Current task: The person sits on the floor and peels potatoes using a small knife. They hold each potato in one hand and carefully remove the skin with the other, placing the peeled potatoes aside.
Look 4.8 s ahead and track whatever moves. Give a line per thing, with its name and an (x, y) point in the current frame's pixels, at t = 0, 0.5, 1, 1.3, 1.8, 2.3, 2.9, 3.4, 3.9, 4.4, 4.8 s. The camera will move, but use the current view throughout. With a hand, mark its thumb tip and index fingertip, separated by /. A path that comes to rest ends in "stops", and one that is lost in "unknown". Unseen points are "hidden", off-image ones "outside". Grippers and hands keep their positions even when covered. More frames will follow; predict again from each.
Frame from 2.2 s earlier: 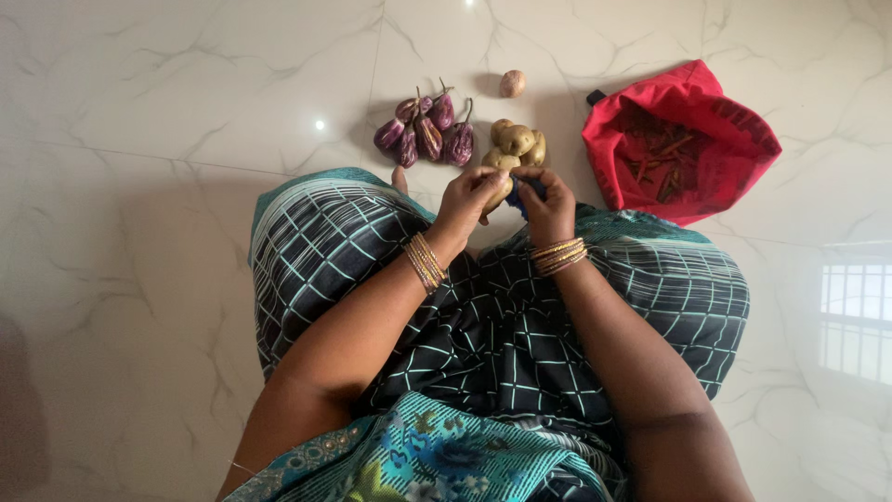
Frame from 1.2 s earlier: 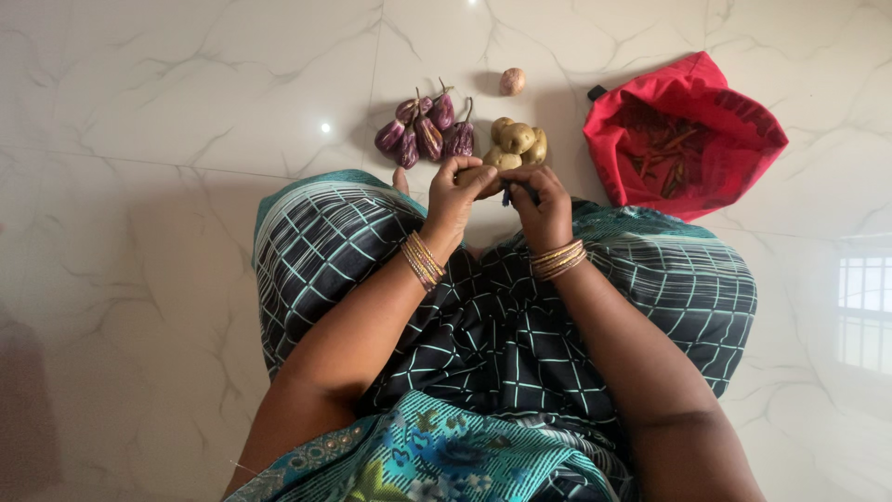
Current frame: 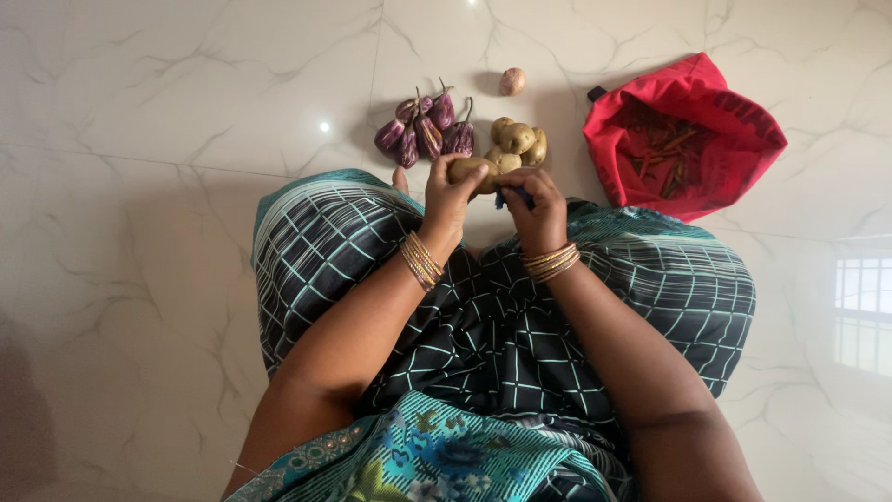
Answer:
brown potato: (474, 173) (478, 178) (489, 181) (485, 178) (480, 177) (475, 175) (474, 182) (477, 191) (483, 202) (491, 209) (471, 188)
small blue peeling knife: (505, 197) (508, 192) (519, 190) (511, 192) (508, 193) (505, 195) (499, 198) (494, 203) (500, 203) (512, 208) (481, 208)
left hand: (484, 168)/(469, 159) (486, 171)/(472, 161) (494, 176)/(486, 164) (490, 171)/(484, 160) (485, 170)/(479, 160) (479, 167)/(472, 158) (485, 166)/(474, 158) (481, 163)/(471, 166) (483, 160)/(483, 173) (481, 168)/(496, 190) (451, 159)/(471, 173)
right hand: (506, 192)/(504, 182) (513, 187)/(509, 176) (520, 181)/(519, 172) (515, 186)/(514, 176) (510, 189)/(508, 178) (509, 189)/(506, 178) (503, 194)/(501, 183) (498, 197)/(495, 185) (502, 192)/(499, 182) (504, 194)/(498, 184) (492, 216)/(471, 199)

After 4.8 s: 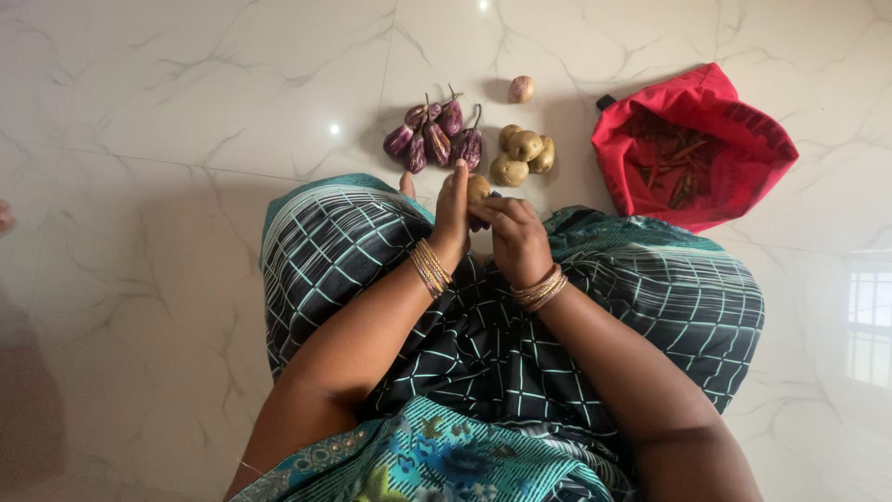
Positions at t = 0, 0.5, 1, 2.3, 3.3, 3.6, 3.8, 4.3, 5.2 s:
brown potato: (477, 194) (490, 212) (495, 214) (486, 203) (489, 206) (494, 213) (499, 215) (501, 214) (482, 189)
small blue peeling knife: (486, 215) (513, 209) (513, 205) (500, 212) (505, 213) (507, 207) (514, 204) (518, 200) (503, 211)
left hand: (457, 165)/(477, 179) (477, 172)/(497, 189) (494, 178)/(504, 197) (472, 171)/(485, 194) (480, 169)/(485, 179) (486, 185)/(494, 197) (500, 175)/(504, 192) (501, 189)/(506, 190) (473, 165)/(478, 164)
right hand: (497, 223)/(476, 206) (511, 199)/(505, 191) (516, 203)/(511, 191) (503, 207)/(497, 198) (507, 210)/(502, 194) (512, 202)/(506, 189) (516, 198)/(513, 184) (520, 196)/(515, 183) (505, 210)/(501, 198)

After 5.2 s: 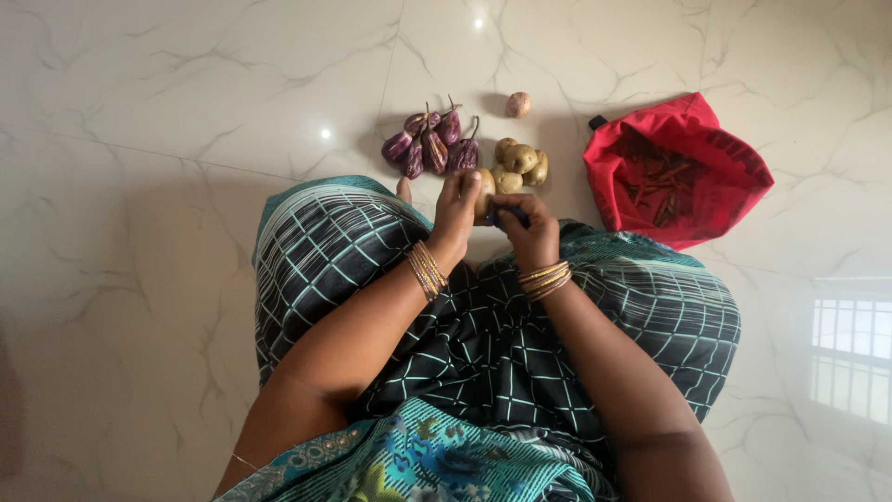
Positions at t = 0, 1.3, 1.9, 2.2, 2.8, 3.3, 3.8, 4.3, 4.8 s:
brown potato: (482, 194) (491, 205) (491, 210) (486, 199) (484, 197) (489, 202) (497, 212) stops
left hand: (476, 169)/(479, 169) (487, 178)/(490, 186) (495, 178)/(501, 193) (483, 175)/(488, 180) (479, 167)/(489, 185) (488, 174)/(493, 184) (502, 183)/(501, 209) (495, 179)/(506, 192) (488, 169)/(502, 190)
right hand: (504, 215)/(501, 204) (516, 206)/(513, 193) (512, 206)/(508, 193) (502, 208)/(501, 195) (503, 212)/(501, 198) (504, 210)/(503, 195) (515, 199)/(510, 185) (515, 202)/(510, 186) (510, 207)/(506, 192)

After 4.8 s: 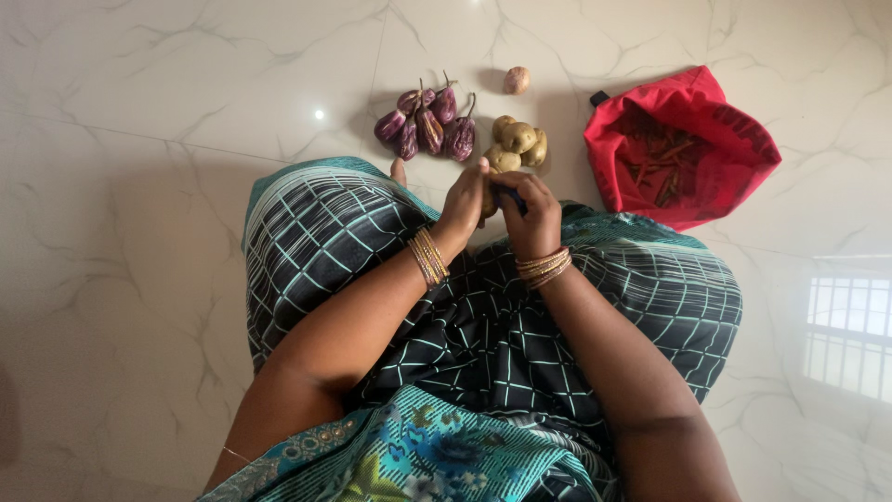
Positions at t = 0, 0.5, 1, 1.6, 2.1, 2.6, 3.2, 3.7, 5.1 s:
brown potato: (488, 197) (485, 188) (484, 186) (482, 185) (490, 190) (495, 199) (494, 207) (491, 216) (481, 187)
small blue peeling knife: (502, 197) (498, 198) (499, 199) (498, 199) (508, 193) (512, 193) (511, 196) (508, 202) (480, 217)
left hand: (483, 156)/(497, 177) (475, 161)/(489, 171) (472, 151)/(489, 166) (470, 155)/(483, 172) (482, 163)/(493, 172) (486, 167)/(501, 183) (488, 176)/(498, 201) (485, 182)/(496, 205) (467, 164)/(483, 174)
right hand: (505, 195)/(501, 179) (501, 195)/(499, 182) (501, 195)/(497, 177) (501, 197)/(499, 182) (511, 194)/(508, 174) (516, 191)/(513, 174) (516, 195)/(512, 181) (509, 199)/(505, 185) (490, 214)/(486, 205)

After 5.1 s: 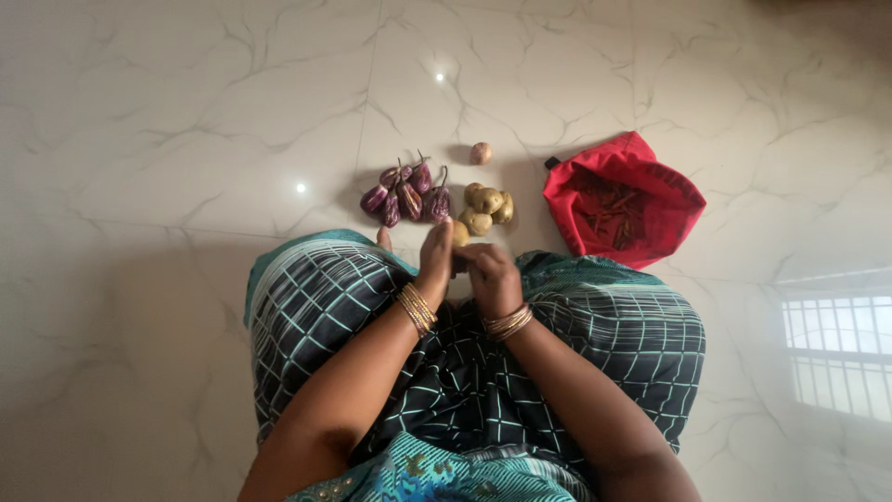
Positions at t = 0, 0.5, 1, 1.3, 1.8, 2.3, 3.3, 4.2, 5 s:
brown potato: (459, 237) (470, 244) (466, 227) (467, 225) (451, 252) (465, 254) (441, 251) (446, 259) (454, 262)
small blue peeling knife: (461, 264) (470, 253) (479, 242) (484, 235) (484, 246) (484, 257) (453, 249) (449, 268) (463, 259)
left hand: (445, 218)/(459, 225) (460, 214)/(475, 221) (452, 212)/(464, 225) (458, 197)/(471, 211) (444, 227)/(455, 232) (454, 224)/(464, 233) (425, 224)/(442, 235) (441, 230)/(453, 244) (449, 236)/(461, 252)
right hand: (470, 261)/(466, 253) (492, 247)/(481, 235) (485, 245)/(473, 234) (491, 231)/(485, 220) (476, 255)/(465, 247) (489, 251)/(483, 236) (462, 246)/(453, 232) (461, 263)/(447, 256) (470, 255)/(463, 242)

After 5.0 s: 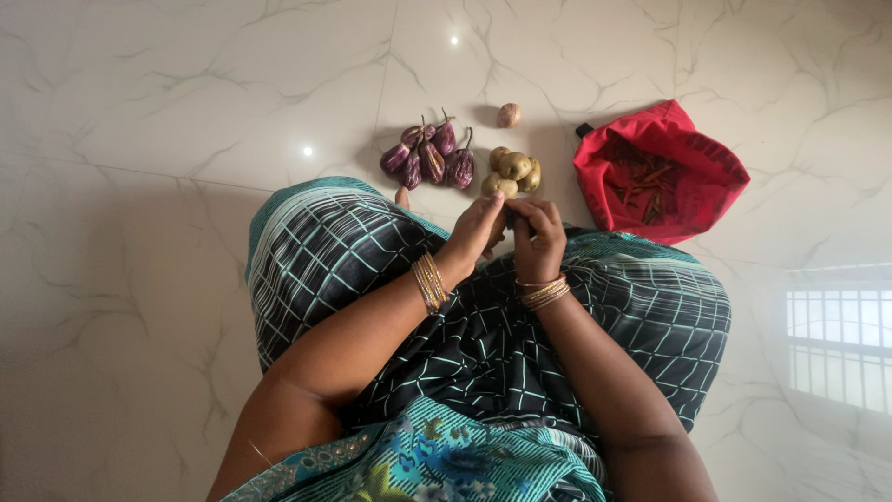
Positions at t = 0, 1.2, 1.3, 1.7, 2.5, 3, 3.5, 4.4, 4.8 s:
brown potato: (498, 224) (489, 212) (484, 212) (491, 208) (488, 210) (487, 206) (488, 209) (478, 200) (474, 197)
small blue peeling knife: (511, 220) (504, 222) (495, 222) (507, 218) (511, 216) (507, 212) (506, 212) (497, 218) (482, 226)
left hand: (495, 195)/(504, 214) (490, 191)/(492, 199) (479, 179)/(481, 186) (497, 195)/(495, 201) (494, 199)/(494, 201) (490, 193)/(491, 196) (487, 192)/(491, 193) (473, 179)/(478, 182) (470, 172)/(478, 175)
right hand: (520, 216)/(514, 201) (508, 217)/(505, 204) (500, 222)/(497, 208) (510, 215)/(510, 203) (509, 210)/(507, 199) (509, 210)/(508, 198) (510, 209)/(509, 199) (499, 215)/(498, 203) (485, 223)/(483, 212)

